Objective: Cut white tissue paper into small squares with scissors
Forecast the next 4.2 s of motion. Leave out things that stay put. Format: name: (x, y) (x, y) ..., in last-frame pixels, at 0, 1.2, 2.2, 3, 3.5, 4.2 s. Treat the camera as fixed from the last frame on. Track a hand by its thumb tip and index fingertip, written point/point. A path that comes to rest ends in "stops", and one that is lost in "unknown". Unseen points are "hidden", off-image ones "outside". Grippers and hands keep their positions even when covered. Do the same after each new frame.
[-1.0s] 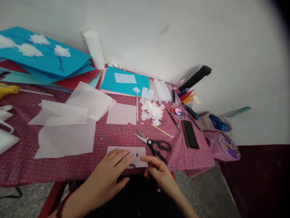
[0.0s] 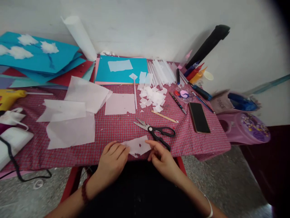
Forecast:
white tissue paper piece: (135, 146) (129, 150) stops
left hand: (126, 153)/(130, 149) (110, 161)/(114, 161) (115, 151)/(112, 156) (111, 153)/(109, 157) (111, 152)/(107, 158) (111, 150)/(109, 147)
right hand: (152, 155)/(145, 142) (149, 150)/(145, 150) (146, 145)/(146, 150) (146, 152)/(147, 153) (145, 149)/(148, 153) (146, 149)/(146, 144)

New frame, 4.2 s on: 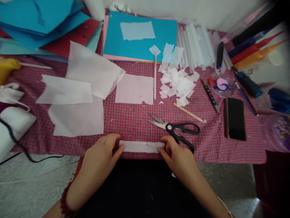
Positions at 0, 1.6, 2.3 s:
black-handled scissors: (173, 129) (172, 129) (207, 99)
white tissue paper piece: (141, 147) hidden (173, 44)
right hand: (161, 148)/(161, 142) (189, 144)/(176, 130) (227, 127)/(193, 103)

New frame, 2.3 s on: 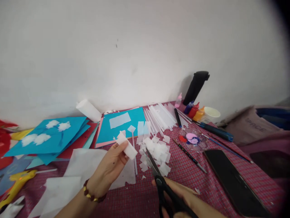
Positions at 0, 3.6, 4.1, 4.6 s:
black-handled scissors: (161, 184) (157, 183) (158, 180) (158, 176)
white tissue paper piece: (127, 147) (136, 154) (141, 155) (145, 156)
left hand: (128, 142)/(125, 141) (131, 145)/(140, 142) (138, 149)/(145, 142) (144, 150)/(154, 153)
right hand: outside/(153, 189) (167, 206)/(156, 198) (174, 191)/(152, 189) (175, 191)/(153, 190)

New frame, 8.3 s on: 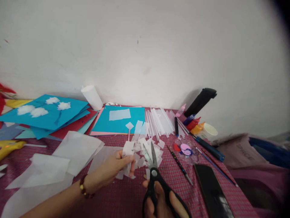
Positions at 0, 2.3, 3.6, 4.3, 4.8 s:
black-handled scissors: hidden outside hidden (150, 188) (157, 185)
white tissue paper piece: (128, 151) (94, 211) (105, 172) (128, 167) (132, 165)
left hand: (136, 156)/(135, 168) (86, 204)/(94, 201) (108, 180)/(115, 169) (132, 172)/(140, 161) (137, 159)/(138, 157)

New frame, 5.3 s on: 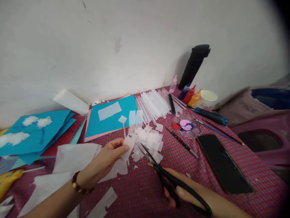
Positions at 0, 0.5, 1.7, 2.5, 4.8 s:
black-handled scissors: (161, 173) (159, 173) (158, 173) (160, 170) outside
white tissue paper piece: (128, 147) (133, 159) (132, 156) (133, 143) hidden
left hand: (131, 148)/(128, 151) (138, 158)/(135, 161) (138, 154)/(133, 159) (134, 144)/(130, 147) unknown
right hand: (177, 190)/(159, 174) (169, 188)/(154, 178) (167, 188)/(156, 185) (172, 187)/(157, 178) outside/(167, 216)

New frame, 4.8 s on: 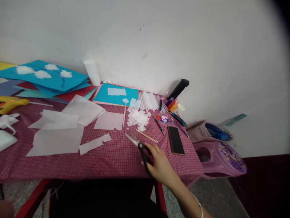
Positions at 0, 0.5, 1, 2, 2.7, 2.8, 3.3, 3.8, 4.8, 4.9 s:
black-handled scissors: (142, 149) (140, 157) (144, 155) (137, 157) (142, 145) (142, 142) (145, 128) (148, 127) (148, 124) (148, 124)
notched white tissue paper strip: (95, 144) (95, 144) (95, 144) (97, 144) (117, 124) (124, 120) (129, 116) (131, 116) (136, 112) (136, 112)
right hand: (144, 162)/(144, 144) (146, 167)/(143, 152) (147, 163)/(147, 149) (136, 168)/(136, 151) (150, 155)/(138, 151) (150, 150)/(138, 149) (151, 131)/(140, 131) (151, 129)/(144, 132) (152, 126)/(143, 128) (152, 126)/(143, 128)

